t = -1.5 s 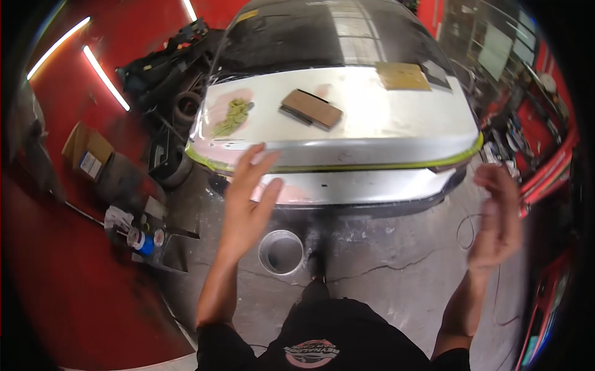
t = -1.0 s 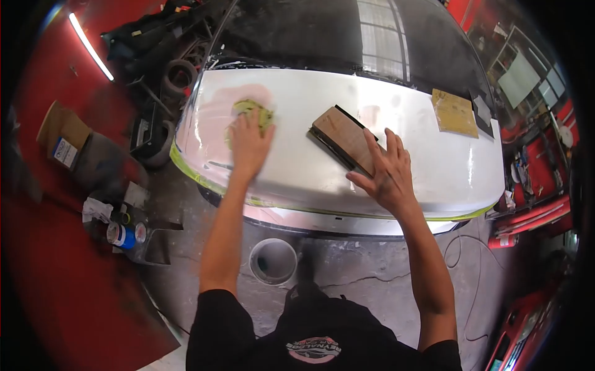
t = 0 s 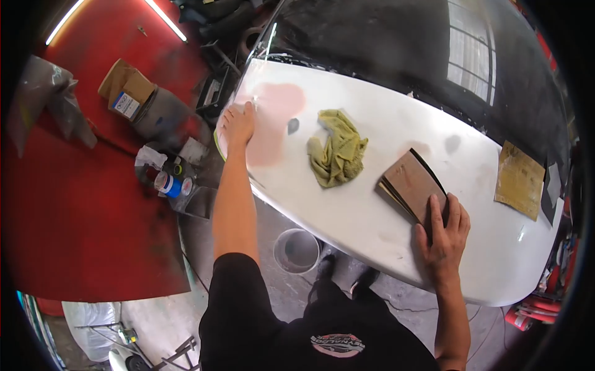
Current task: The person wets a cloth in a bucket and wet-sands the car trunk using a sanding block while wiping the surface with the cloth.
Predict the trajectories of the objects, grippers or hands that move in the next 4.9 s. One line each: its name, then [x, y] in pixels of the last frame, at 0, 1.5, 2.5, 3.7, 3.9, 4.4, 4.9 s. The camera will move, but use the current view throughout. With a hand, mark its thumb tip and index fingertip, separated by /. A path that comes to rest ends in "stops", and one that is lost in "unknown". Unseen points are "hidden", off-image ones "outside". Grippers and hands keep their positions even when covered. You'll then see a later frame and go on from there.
brown sanding block with sandpaper: [414, 186] [410, 187] [408, 186] [410, 186] [409, 186] [404, 186] [399, 187]
left hand: [249, 104]/[228, 108] [272, 131]/[245, 128] [269, 121]/[243, 119] [274, 133]/[261, 111] [269, 119]/[252, 105] [278, 96]/[254, 94] [318, 126]/[290, 111]

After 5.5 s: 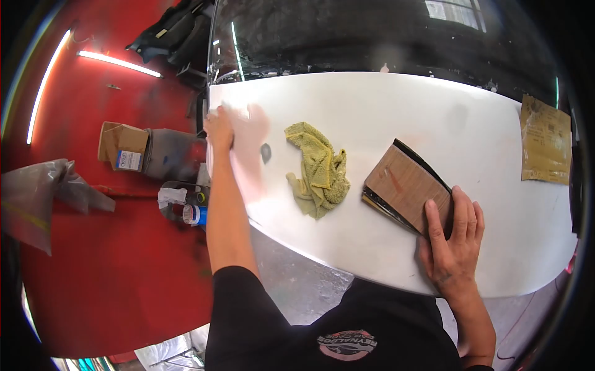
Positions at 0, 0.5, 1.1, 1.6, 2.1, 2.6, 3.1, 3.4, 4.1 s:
brown sanding block with sandpaper: [407, 187] [408, 187] [407, 188] [407, 189] [420, 203] stops
left hand: [223, 108]/[211, 113] [232, 144]/[218, 148] [293, 189]/[259, 179] [238, 158]/[218, 161] [243, 167]/[237, 153] [246, 164]/[229, 152] [253, 169]/[237, 153] [252, 169]/[235, 154] [248, 164]/[232, 153]
right hand: [432, 235]/[433, 200] [433, 235]/[433, 203] [430, 238]/[430, 207] [427, 239]/[428, 209] [475, 253]/[510, 230] unknown

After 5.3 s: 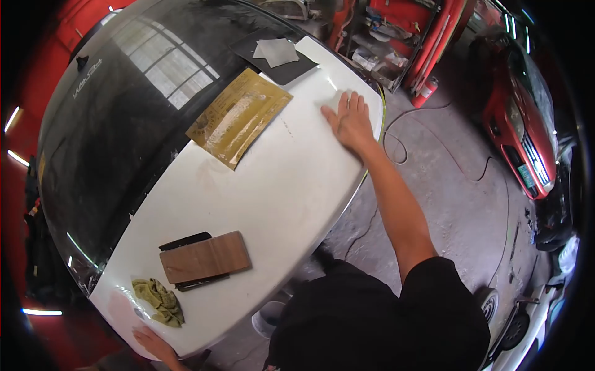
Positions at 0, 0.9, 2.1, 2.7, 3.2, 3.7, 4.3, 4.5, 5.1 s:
yellow-green cloth: [158, 301] [158, 301] [158, 301] [158, 301] [152, 330] [194, 368] [263, 370] [279, 363] [276, 342]
brown sanding block with sandpaper: [205, 259] [205, 259] [205, 259] [205, 259] [186, 255] [182, 260] hidden hidden hidden
left hand: [144, 328]/[133, 330] [124, 327]/[126, 341] [135, 327]/[134, 339] [170, 297]/[138, 290] [153, 321]/[145, 317] [175, 367]/[177, 363] [246, 368]/[245, 361] [264, 359]/[266, 355] [282, 306]/[282, 306]
right hand: [323, 112]/[347, 95] [358, 76]/[351, 67] [346, 76]/[349, 71] [211, 270]/[171, 243] [207, 274]/[173, 261] [201, 279]/[174, 263] outside/[246, 360] [263, 361]/[265, 351] [278, 303]/[275, 296]

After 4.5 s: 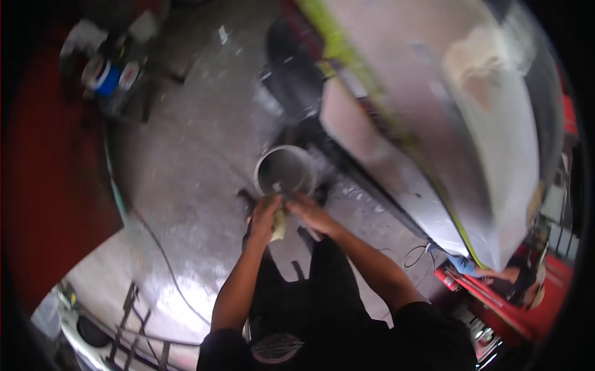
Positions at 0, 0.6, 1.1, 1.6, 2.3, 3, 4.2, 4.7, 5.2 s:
yellow-green cloth: [277, 223] [281, 196] [283, 181] [276, 141] outside stops
brown sanding block with sandpaper: hidden hidden [299, 186] [415, 125] [460, 59] [439, 17] [449, 55] [443, 15] outside
left hand: [277, 198]/[276, 196] [285, 176]/[284, 175] [286, 177]/[286, 180] [285, 134]/[284, 128] outside outside outside outside outside
right hand: [288, 204]/[288, 195] [287, 169]/[293, 164] [296, 172]/[291, 176] [413, 167]/[437, 107] [460, 70]/[459, 37] [436, 23]/outside [446, 70]/[442, 31] [443, 26]/outside [441, 6]/outside

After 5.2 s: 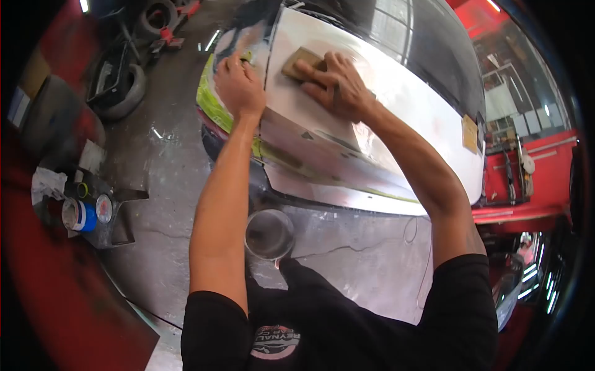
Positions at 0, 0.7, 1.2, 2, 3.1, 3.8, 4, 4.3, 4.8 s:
brown sanding block with sandpaper: [310, 69] [302, 67] [313, 101] [324, 113] [340, 118] [308, 105] [293, 60] [295, 60] [302, 102]
left hand: [245, 64]/[238, 52] [241, 63]/[233, 51] [242, 67]/[232, 54] [240, 67]/[231, 54] stops
right hand: [308, 88]/[299, 65] [300, 86]/[292, 63] [314, 120]/[299, 99] [326, 129]/[312, 113] [340, 133]/[326, 112] [313, 125]/[299, 102] [293, 77]/[286, 54] [294, 80]/[285, 60] [305, 123]/[292, 98]

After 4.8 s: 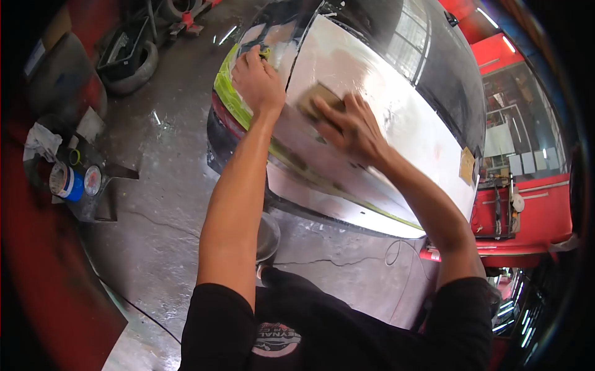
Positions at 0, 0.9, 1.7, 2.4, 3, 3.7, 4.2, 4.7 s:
brown sanding block with sandpaper: [324, 106] [323, 65] [322, 64] [321, 64] [330, 108] [324, 107] [327, 65] [343, 97]
right hand: [323, 127]/[315, 100] [320, 82]/[317, 59] [319, 85]/[314, 63] [318, 82]/[312, 61] [330, 127]/[320, 106] [325, 127]/[314, 104] [325, 81]/[321, 61] [341, 117]/[335, 93]

